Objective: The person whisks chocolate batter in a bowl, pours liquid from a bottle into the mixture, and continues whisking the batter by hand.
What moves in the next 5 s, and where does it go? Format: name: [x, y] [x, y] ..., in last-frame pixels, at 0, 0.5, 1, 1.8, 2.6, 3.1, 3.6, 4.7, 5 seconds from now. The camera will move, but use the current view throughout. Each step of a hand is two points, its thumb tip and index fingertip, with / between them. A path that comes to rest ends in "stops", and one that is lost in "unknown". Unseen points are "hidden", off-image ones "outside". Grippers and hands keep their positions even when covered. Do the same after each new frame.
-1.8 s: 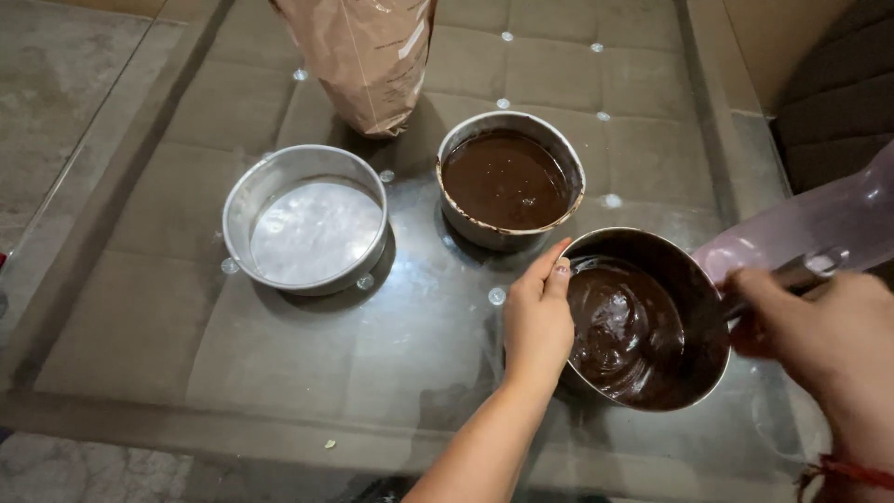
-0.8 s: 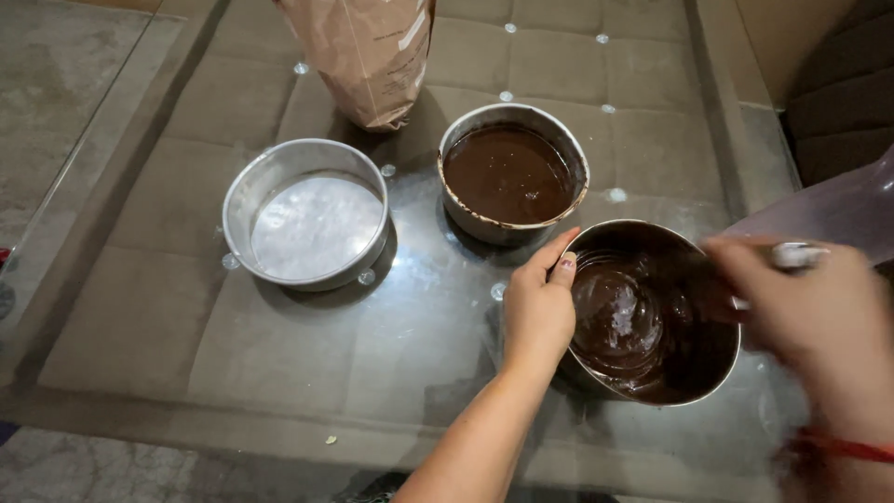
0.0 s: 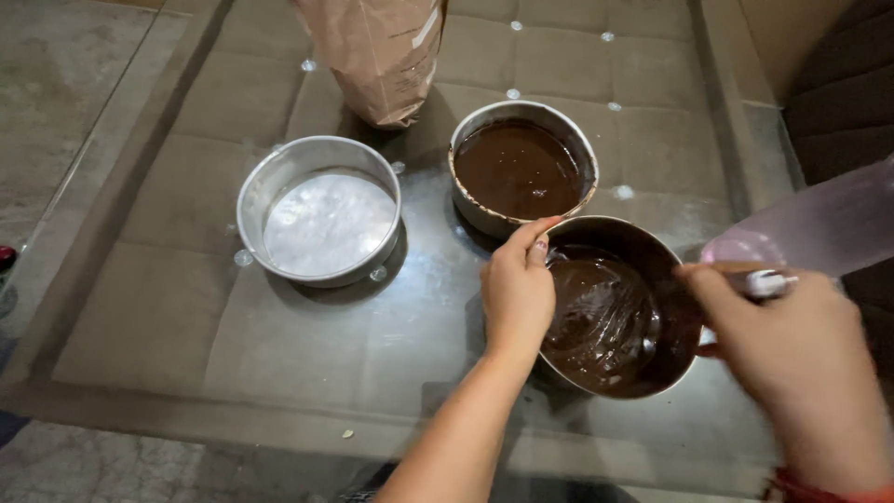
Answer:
steel mixing bowl of chocolate batter: [612, 307] [613, 303] [608, 308] [612, 308] [613, 308] [616, 308] [620, 313] [597, 284] [597, 279]
metal whisk: [684, 289] [669, 283] [625, 295] [626, 277] [701, 302] [701, 276] [693, 266] [712, 263] [631, 301]
left hand: [542, 237]/[552, 216] [539, 232]/[547, 218] [539, 233]/[548, 220] [540, 232]/[547, 219] [544, 234]/[553, 219] [543, 234]/[552, 219] [554, 233]/[551, 224] [574, 206]/[577, 179] [570, 195]/[569, 173]
right hand: [693, 268]/[683, 270] [664, 262]/[658, 254] [628, 278]/[622, 261] [601, 289]/[596, 254] [667, 310]/[652, 320] [691, 265]/[678, 275] [690, 253]/[675, 259] [675, 268]/[648, 248] [637, 279]/[614, 296]

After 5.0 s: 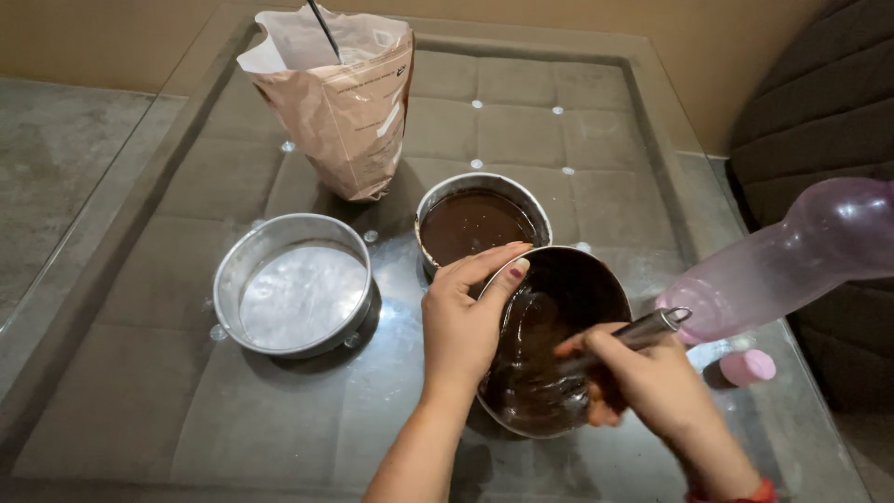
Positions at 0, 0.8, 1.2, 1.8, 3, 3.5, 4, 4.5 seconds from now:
metal whisk: [594, 355] [632, 298] [639, 297] [596, 359] [650, 313] [654, 312] [595, 314] [696, 320]
right hand: [596, 334]/[578, 350] [614, 287]/[592, 275] [640, 286]/[603, 280] [597, 339]/[579, 348] [634, 304]/[613, 306] [646, 294]/[630, 286] [606, 295]/[567, 304] [713, 293]/[658, 297]

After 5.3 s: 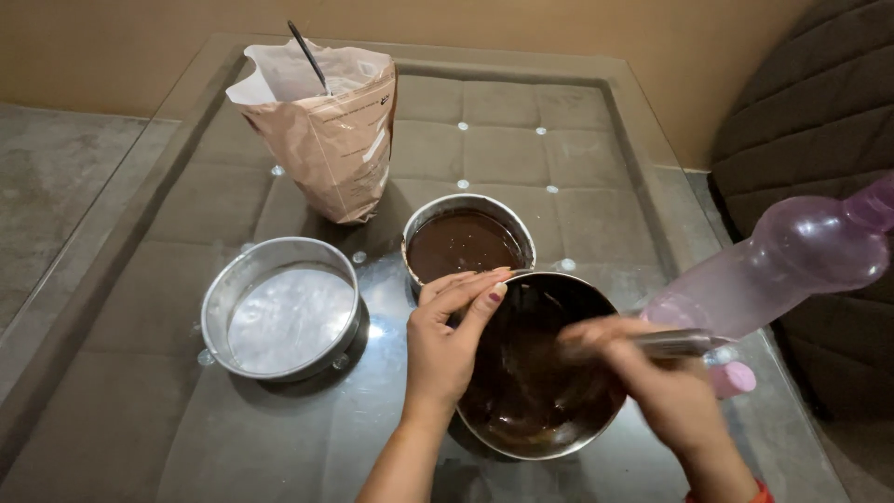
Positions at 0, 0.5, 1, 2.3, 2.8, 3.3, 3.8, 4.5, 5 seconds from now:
steel mixing bowl of chocolate batter: [539, 365] [540, 365] [545, 365] [566, 381] stops
metal whisk: [615, 348] [611, 336] [592, 371] [607, 322] [568, 335] [563, 336] [564, 335] [631, 375] [643, 366]
left hand: [501, 292]/[503, 273] [506, 293]/[509, 273] [507, 294]/[509, 275] [518, 308]/[511, 292] [504, 309]/[501, 303] stops
right hand: [585, 351]/[565, 351] [604, 321]/[581, 302] [583, 373]/[561, 374] [585, 310]/[568, 305] [548, 339]/[531, 333] [539, 343]/[525, 340] [559, 321]/[548, 319] [607, 361]/[605, 378] [612, 358]/[612, 366]

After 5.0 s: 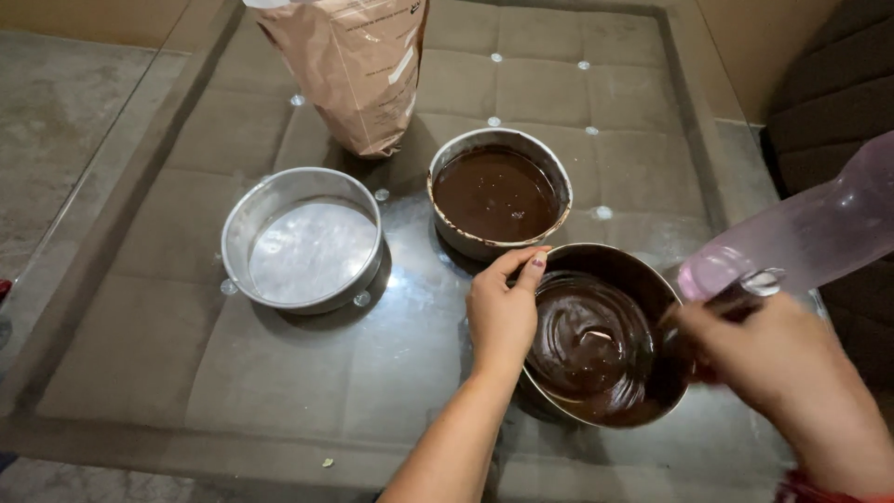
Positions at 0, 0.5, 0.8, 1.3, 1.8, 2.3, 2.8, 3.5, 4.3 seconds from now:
metal whisk: [691, 326] [704, 308] [627, 324] [648, 316] [642, 297] [605, 306] [597, 300] [704, 332] [637, 329]
right hand: [658, 316]/[655, 325] [692, 281]/[691, 295] [603, 324]/[589, 330] [642, 306]/[621, 319] [618, 288]/[599, 279] [593, 305]/[575, 303] [573, 293]/[566, 285] [689, 312]/[689, 329] [623, 317]/[609, 325]

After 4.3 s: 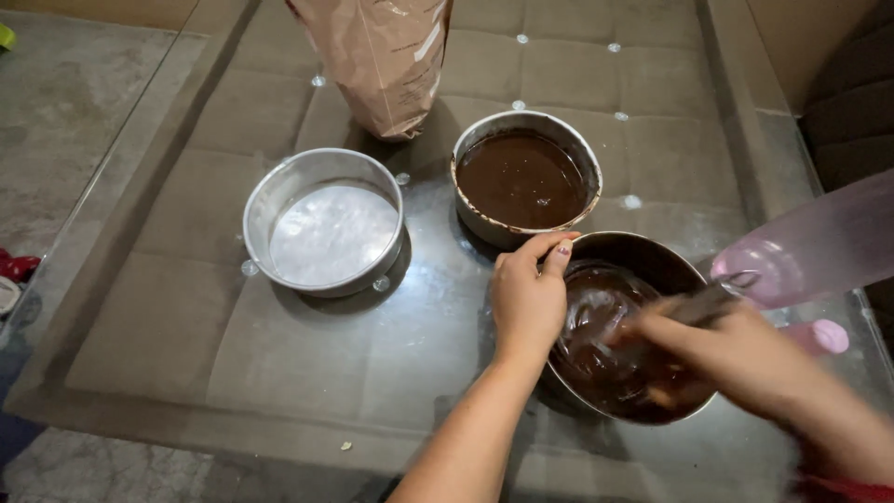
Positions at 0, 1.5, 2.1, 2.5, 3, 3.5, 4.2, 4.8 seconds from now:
steel mixing bowl of chocolate batter: [630, 328] [620, 285] [627, 287] [635, 295] [641, 300] stops
metal whisk: [668, 321] [739, 286] [648, 274] [759, 251] [773, 255] [684, 280] [743, 266] [692, 323]
left hand: [566, 246]/[572, 234] [585, 215]/[590, 186] [590, 216]/[596, 190] [576, 223]/[572, 201] [582, 225]/[581, 201] [592, 230]/[593, 206] [594, 230]/[595, 204] [589, 227]/[589, 200]
right hand: [653, 308]/[636, 317] [718, 270]/[692, 269] [666, 255]/[622, 261] [825, 231]/[755, 234] [856, 226]/[784, 238] [669, 262]/[646, 256] [721, 262]/[694, 256] [701, 305]/[678, 306]

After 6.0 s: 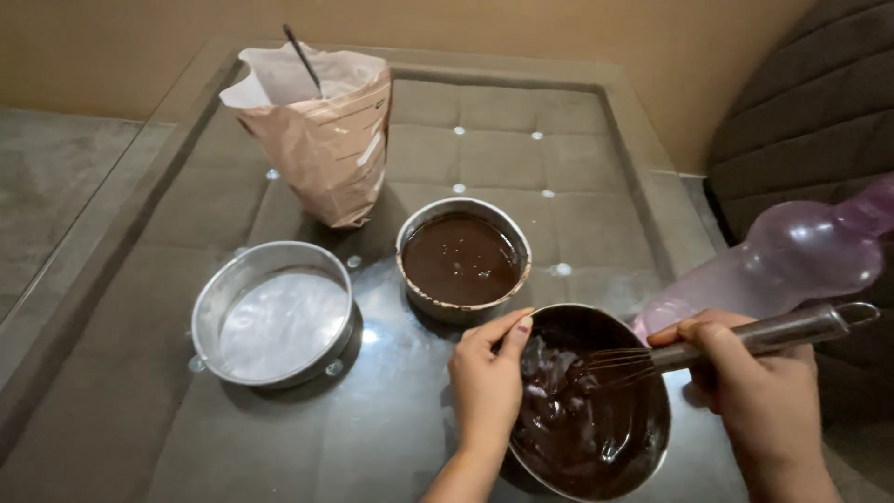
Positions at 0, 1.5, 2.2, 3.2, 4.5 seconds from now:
metal whisk: [691, 354] [617, 373] [613, 376] [588, 367] [588, 367]
translucent pink plastic bottle: [768, 270] [768, 270] [768, 270] [768, 270] [678, 325]
left hand: [524, 321]/[520, 310] [519, 312]/[516, 298] [527, 332]/[518, 330] [509, 321]/[491, 321] [505, 303]/[507, 298]
right hand: [699, 322]/[671, 334] [628, 343]/[641, 341] [624, 339]/[630, 342] [736, 334]/[767, 357] [642, 346]/[671, 290]

